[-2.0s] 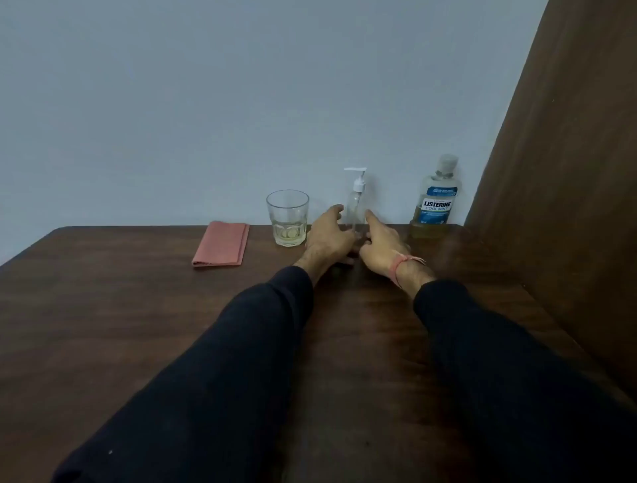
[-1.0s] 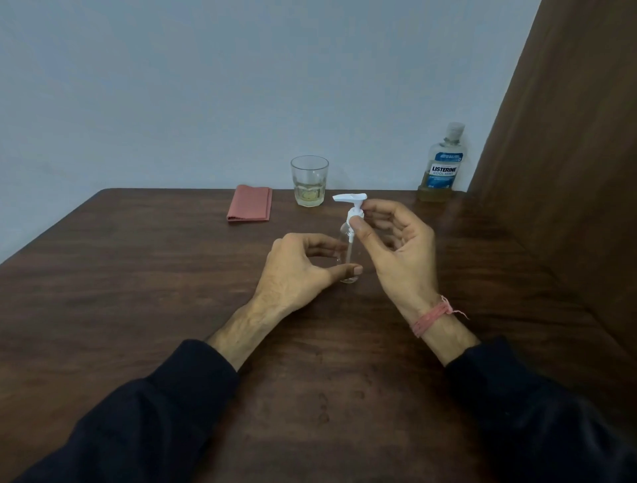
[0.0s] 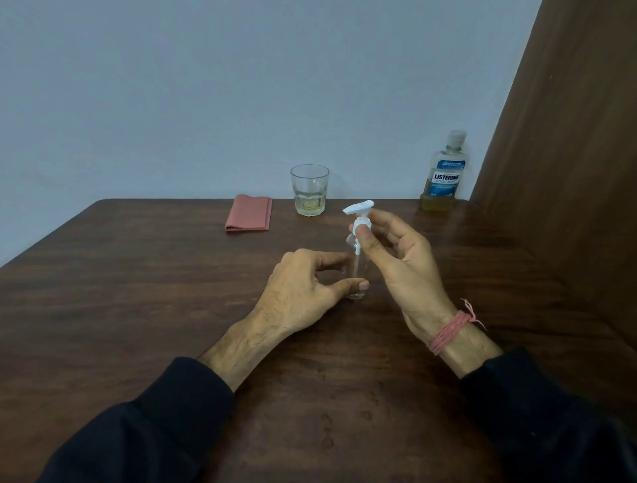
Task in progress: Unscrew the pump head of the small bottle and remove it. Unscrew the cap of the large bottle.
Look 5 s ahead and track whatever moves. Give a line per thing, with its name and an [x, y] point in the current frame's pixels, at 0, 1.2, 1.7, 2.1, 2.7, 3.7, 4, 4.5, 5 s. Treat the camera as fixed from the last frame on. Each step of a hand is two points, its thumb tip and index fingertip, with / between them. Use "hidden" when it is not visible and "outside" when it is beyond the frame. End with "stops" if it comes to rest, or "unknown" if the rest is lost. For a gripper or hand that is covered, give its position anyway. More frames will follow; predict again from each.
small clear bottle: [357, 267] [356, 266] [356, 266] [358, 266] [360, 261] [351, 256] stops
white pump head with tube: [362, 224] [362, 224] [361, 224] [362, 224] [425, 185] [403, 258] [402, 266] [402, 270] [399, 271]
left hand: [365, 278]/[353, 254] [365, 279]/[349, 254] [366, 279]/[352, 255] [365, 279]/[351, 255] [366, 276]/[350, 254] [361, 277]/[343, 255] [361, 278]/[344, 256] [361, 278]/[343, 258] [362, 281]/[343, 263]
right hand: [360, 228]/[359, 215] [357, 231]/[366, 218] [369, 228]/[359, 217] [357, 230]/[364, 214] [424, 194]/[420, 182] [389, 256]/[406, 256] [389, 265]/[404, 264] stops

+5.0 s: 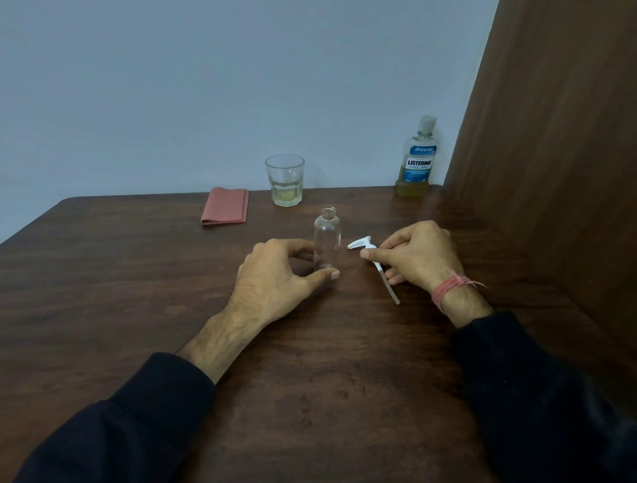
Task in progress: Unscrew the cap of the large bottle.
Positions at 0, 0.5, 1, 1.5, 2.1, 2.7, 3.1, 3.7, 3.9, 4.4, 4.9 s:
white pump head with tube: [373, 256] [364, 246] stops
large Listerine bottle: [417, 162] [417, 162] [417, 162] [417, 162] [438, 185] [444, 234] stops
translucent white bottle cap: [427, 124] [427, 124] [427, 124] [427, 124] [453, 139] [467, 179] [467, 176] [465, 176] [467, 177] [466, 175] [476, 168]
left hand: [338, 267]/[320, 251] [345, 219]/[316, 204] [451, 174]/[433, 152] [430, 168]/[399, 138] [449, 173]/[431, 168] [454, 228]/[430, 213] [444, 242]/[419, 212] [442, 241]/[423, 211] stops
right hand: [362, 251]/[380, 253] [397, 179]/[413, 183] [457, 147]/[480, 130] [434, 169]/[454, 148] [463, 183]/[456, 170] [485, 169]/[478, 168] [456, 179]/[455, 165] [471, 178]/[458, 165] [455, 190]/[461, 171] [472, 186]/[459, 169] [487, 178]/[470, 162]

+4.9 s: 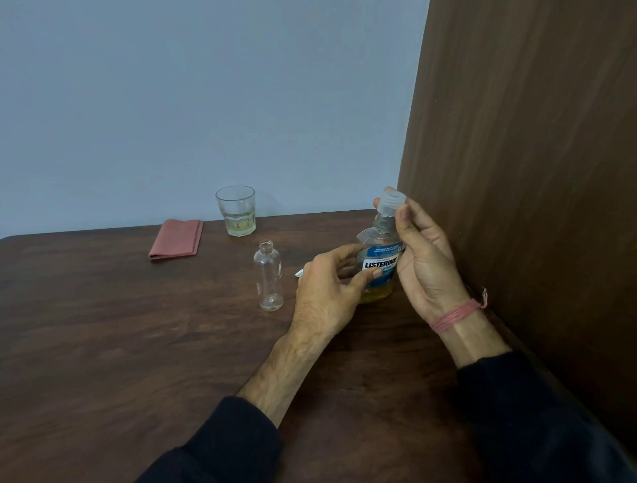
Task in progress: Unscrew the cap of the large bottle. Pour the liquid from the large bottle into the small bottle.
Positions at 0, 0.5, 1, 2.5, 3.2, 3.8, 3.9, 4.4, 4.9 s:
large Listerine bottle: [378, 261] [376, 258] [369, 255] [364, 255] [332, 249] [301, 245] [304, 246] [322, 244] [324, 239]
translucent white bottle cap: [391, 202] [434, 197] [407, 250] hidden [398, 275] stops
left hand: [376, 268]/[362, 239] [366, 277]/[354, 239] [356, 277]/[349, 239] [336, 276]/[324, 243] [276, 266]/[261, 242] stops
right hand: [404, 210]/[392, 195] [436, 204]/[436, 193] [399, 255]/[398, 235] [352, 241]/[376, 206] [315, 231]/[329, 201] [289, 242]/[280, 205] [293, 243]/[282, 207] [306, 249]/[284, 212] [308, 249]/[285, 211]

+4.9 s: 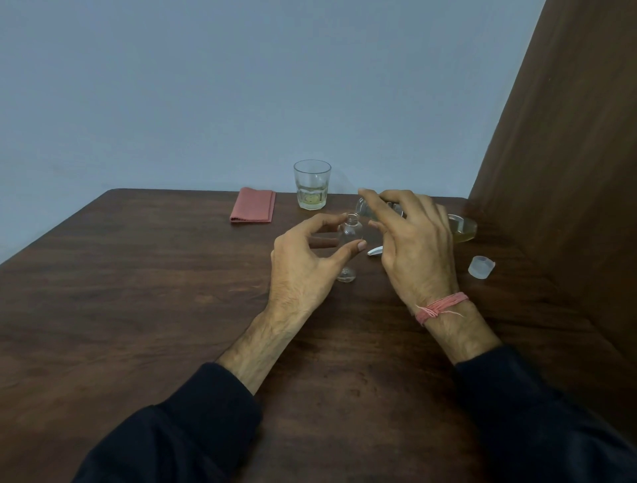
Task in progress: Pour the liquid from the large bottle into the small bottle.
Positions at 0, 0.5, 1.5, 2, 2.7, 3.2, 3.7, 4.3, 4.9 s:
large Listerine bottle: [414, 219] [419, 216] [420, 213] [422, 211] stops

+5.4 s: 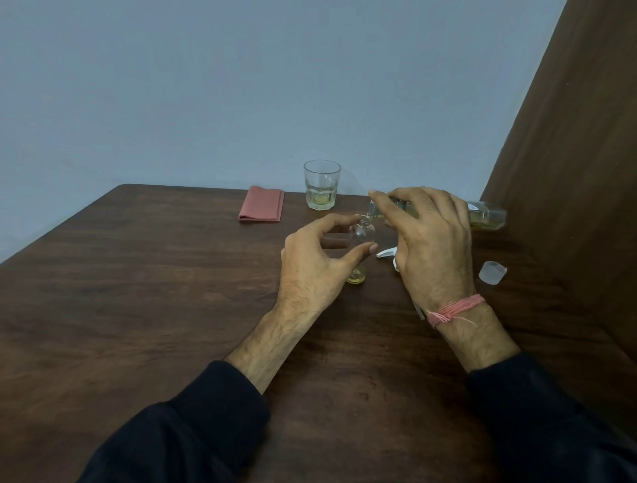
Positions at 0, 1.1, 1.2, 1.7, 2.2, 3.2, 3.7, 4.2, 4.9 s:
left hand: [377, 244]/[356, 217] [376, 257]/[358, 216] stops

